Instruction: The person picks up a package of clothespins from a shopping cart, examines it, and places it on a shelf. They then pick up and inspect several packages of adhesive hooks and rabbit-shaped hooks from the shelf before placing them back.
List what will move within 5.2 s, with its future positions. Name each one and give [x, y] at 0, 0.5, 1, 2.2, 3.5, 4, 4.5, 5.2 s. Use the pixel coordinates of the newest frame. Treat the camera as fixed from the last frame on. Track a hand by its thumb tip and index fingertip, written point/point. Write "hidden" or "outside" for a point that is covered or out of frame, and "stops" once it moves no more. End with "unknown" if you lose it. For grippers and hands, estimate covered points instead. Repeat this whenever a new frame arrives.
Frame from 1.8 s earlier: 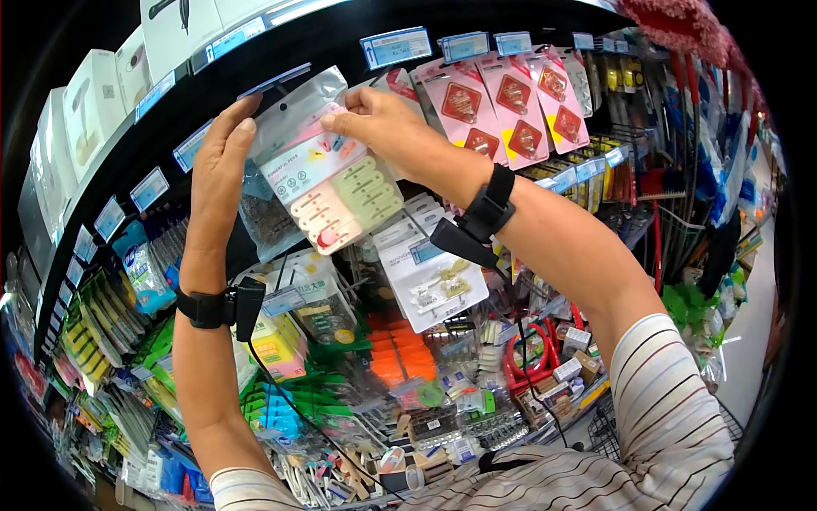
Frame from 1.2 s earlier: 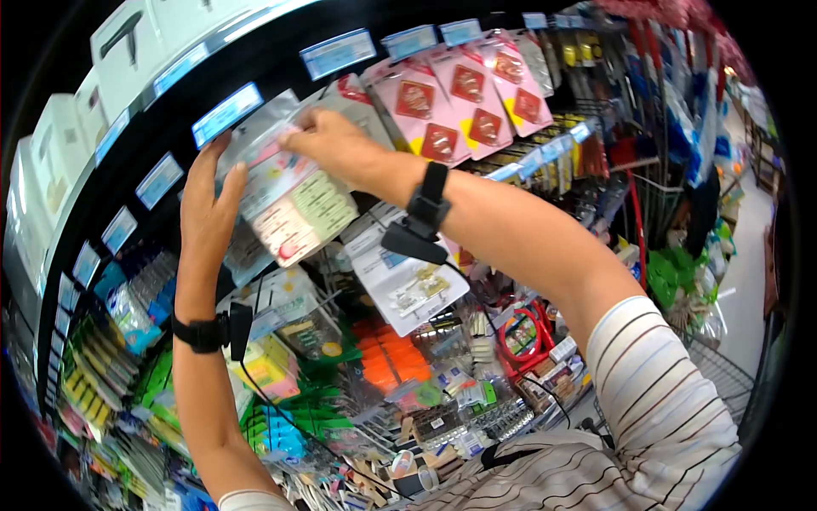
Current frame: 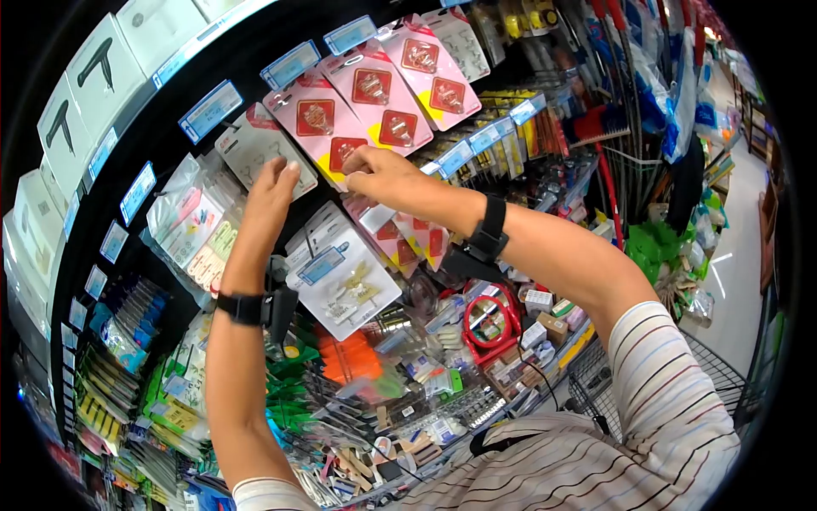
pink pack of red adhesive hooks: [324, 132] [329, 129] [311, 140] [300, 147] [298, 228] [341, 287] [410, 367] [427, 394]
white pack of pink and blue adhesive hooks: hidden hidden hidden [343, 142] [327, 139] [442, 210] [525, 297] [523, 352]
left hand: [293, 165]/[284, 160] [317, 137]/[322, 142] [287, 138]/[298, 139] [278, 145]/[288, 141] [266, 237]/[273, 229] [313, 302]/[320, 300] [386, 374]/[391, 373] [408, 400]/[409, 407]
right hand: [349, 180]/[349, 171] [416, 164]/[411, 160] [397, 158]/[391, 156] [341, 132]/[339, 126] [336, 115]/[327, 110] [461, 193]/[448, 182] [541, 280]/[535, 279] [531, 347]/[531, 347]

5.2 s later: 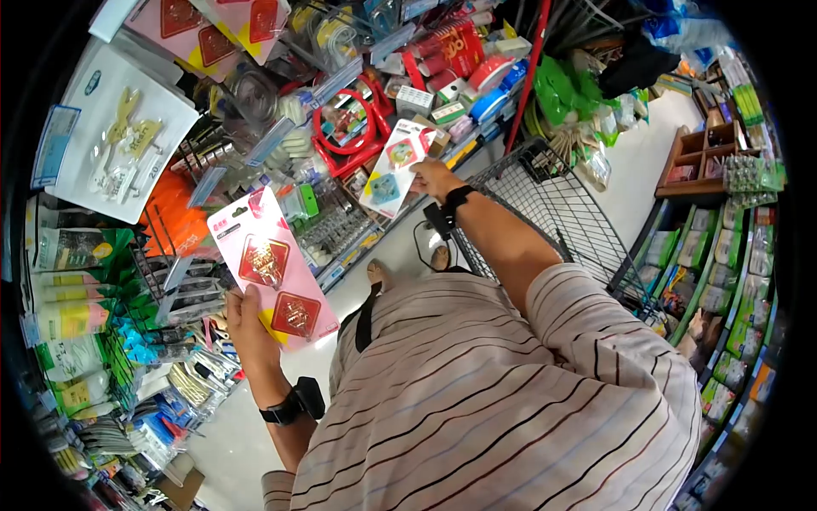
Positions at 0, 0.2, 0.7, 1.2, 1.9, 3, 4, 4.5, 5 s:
pink pack of red adhesive hooks: [271, 272] [278, 274] [308, 241] [351, 206] [333, 138] [115, 160] hidden hidden hidden
white pack of pink and blue adhesive hooks: [396, 169] [388, 177] [387, 179] [391, 194] stops
left hand: [247, 287]/[253, 295] [255, 286]/[259, 294] [287, 248]/[292, 255] [324, 217]/[329, 214] [286, 175]/[303, 166] [137, 210]/[170, 160] unknown
right hand: [408, 165]/[406, 163] [396, 183]/[393, 178] [408, 170]/[404, 174] [381, 192]/[374, 196] [378, 121]/[369, 122] [150, 409]/[79, 363] unknown

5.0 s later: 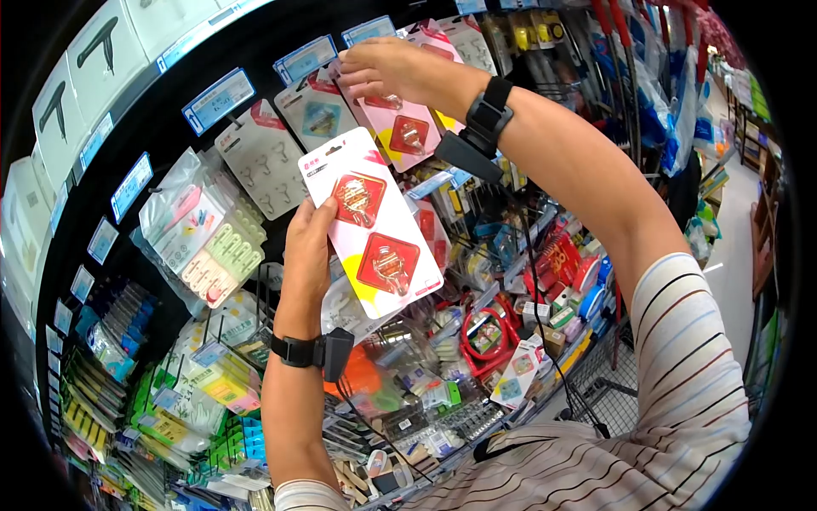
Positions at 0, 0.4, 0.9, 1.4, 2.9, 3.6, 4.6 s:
pink pack of red adhesive hooks: [369, 222] [352, 181] [338, 159] [334, 136] [327, 136] [337, 149] [337, 149]
left hand: [332, 199]/[342, 193] [319, 159]/[324, 156] [306, 136]/[312, 134] [303, 116]/[305, 110] [301, 122]/[297, 128] [325, 184]/[310, 173] [392, 444]/[397, 445]
right hand: [351, 57]/[337, 62] [334, 59]/[341, 63] [326, 37]/[326, 41] [331, 31]/[329, 34] [459, 126]/[448, 128] [515, 272]/[509, 275] [510, 388]/[515, 397]

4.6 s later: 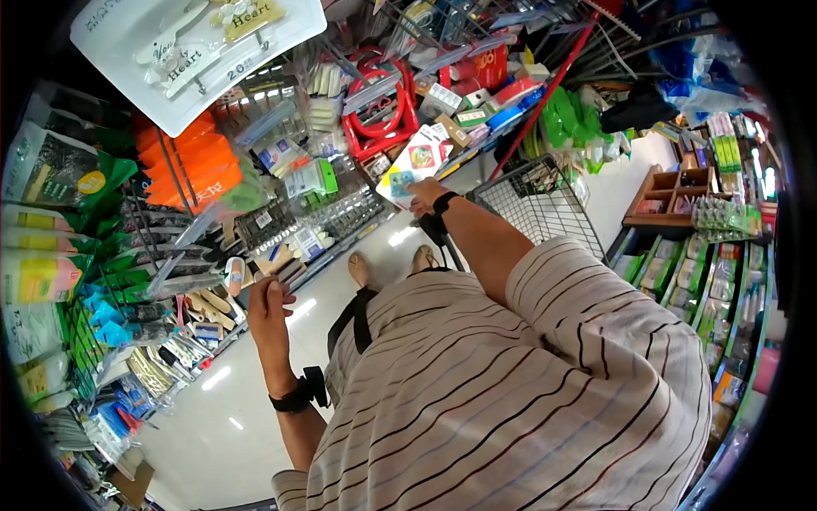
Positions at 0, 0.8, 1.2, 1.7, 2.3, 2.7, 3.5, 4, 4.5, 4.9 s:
white pack of pink and blue adhesive hooks: [414, 169] [446, 157] [602, 95] hidden hidden hidden hidden hidden hidden hidden
left hand: [273, 284]/[278, 279] [267, 264]/[268, 264] [308, 183]/[313, 167] unknown
right hand: [405, 184]/[408, 197] [443, 185]/[435, 196] [569, 142]/[551, 125] [602, 19]/[559, 14] unknown

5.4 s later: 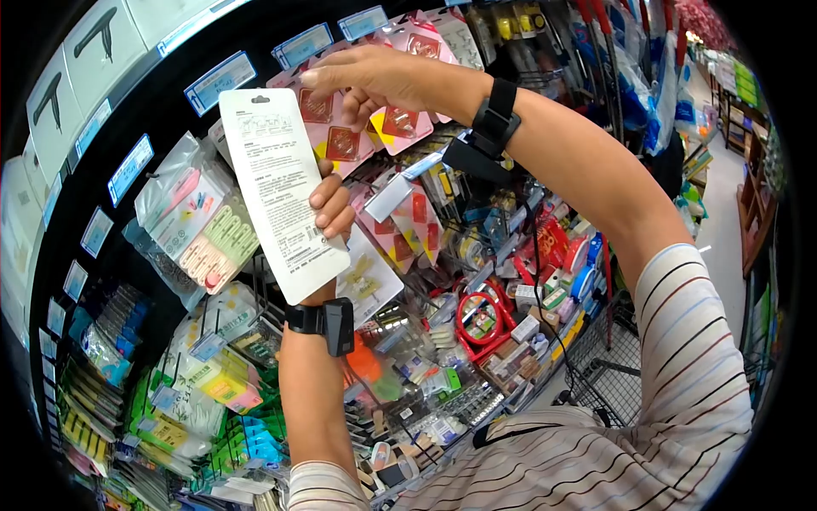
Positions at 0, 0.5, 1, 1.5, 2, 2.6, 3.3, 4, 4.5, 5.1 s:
white pack of pink and blue adhesive hooks: [283, 192] [323, 178] [350, 165] [333, 128] [336, 121] [328, 123] [335, 120] stops
pink pack of red adhesive hooks: [424, 47] [424, 47] [424, 47] [424, 47] [424, 47] [424, 47] [455, 57] [476, 58] [494, 115] [452, 206]
left hand: [274, 179]/[325, 166] [312, 172]/[338, 174] [309, 164]/[319, 168] [300, 126]/[302, 132] [303, 119]/[304, 124] [296, 122]/[289, 131] [291, 137]/[280, 142] [299, 169]/[297, 171] [425, 186]/[429, 185] [417, 240]/[426, 240]
right hand: [309, 83]/[313, 89] [335, 94]/[332, 121] [357, 127]/[349, 135] [351, 87]/[352, 93] [356, 71]/[347, 74] [417, 85]/[410, 91] [463, 67]/[461, 69] [478, 68]/[471, 70] [492, 140]/[486, 146] [476, 197]/[468, 203]

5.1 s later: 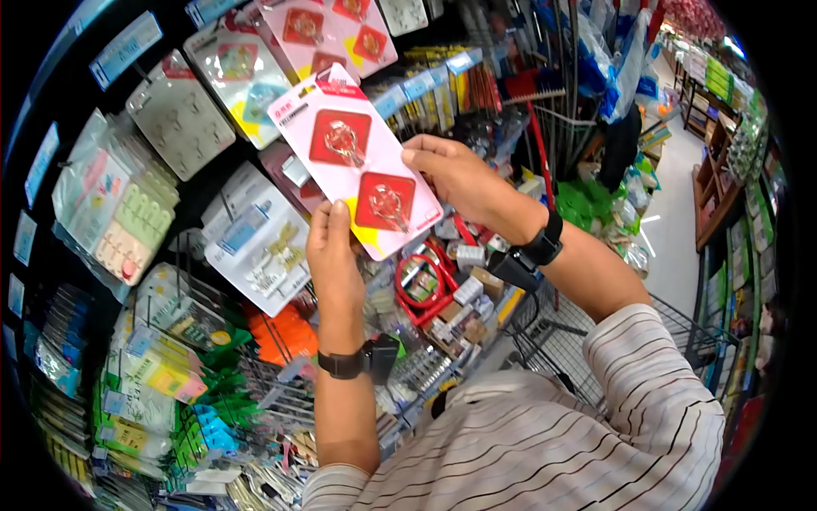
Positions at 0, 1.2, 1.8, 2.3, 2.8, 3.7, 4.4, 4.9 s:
pink pack of red adhesive hooks: [357, 164] [354, 224] [313, 250] [311, 234] [367, 146] [392, 19] [386, 22] [402, 27]
left hand: [337, 204]/[349, 203] [327, 251]/[338, 247] [335, 274]/[360, 247] [333, 266]/[343, 237] [325, 191]/[329, 181] [352, 80]/[347, 79] unknown
right hand: [406, 154]/[397, 161] [398, 209]/[392, 213] [345, 332]/[316, 301] [354, 319]/[331, 262] [396, 123]/[385, 133] outside/[395, 1] outside/[387, 4] [410, 4]/[404, 11]

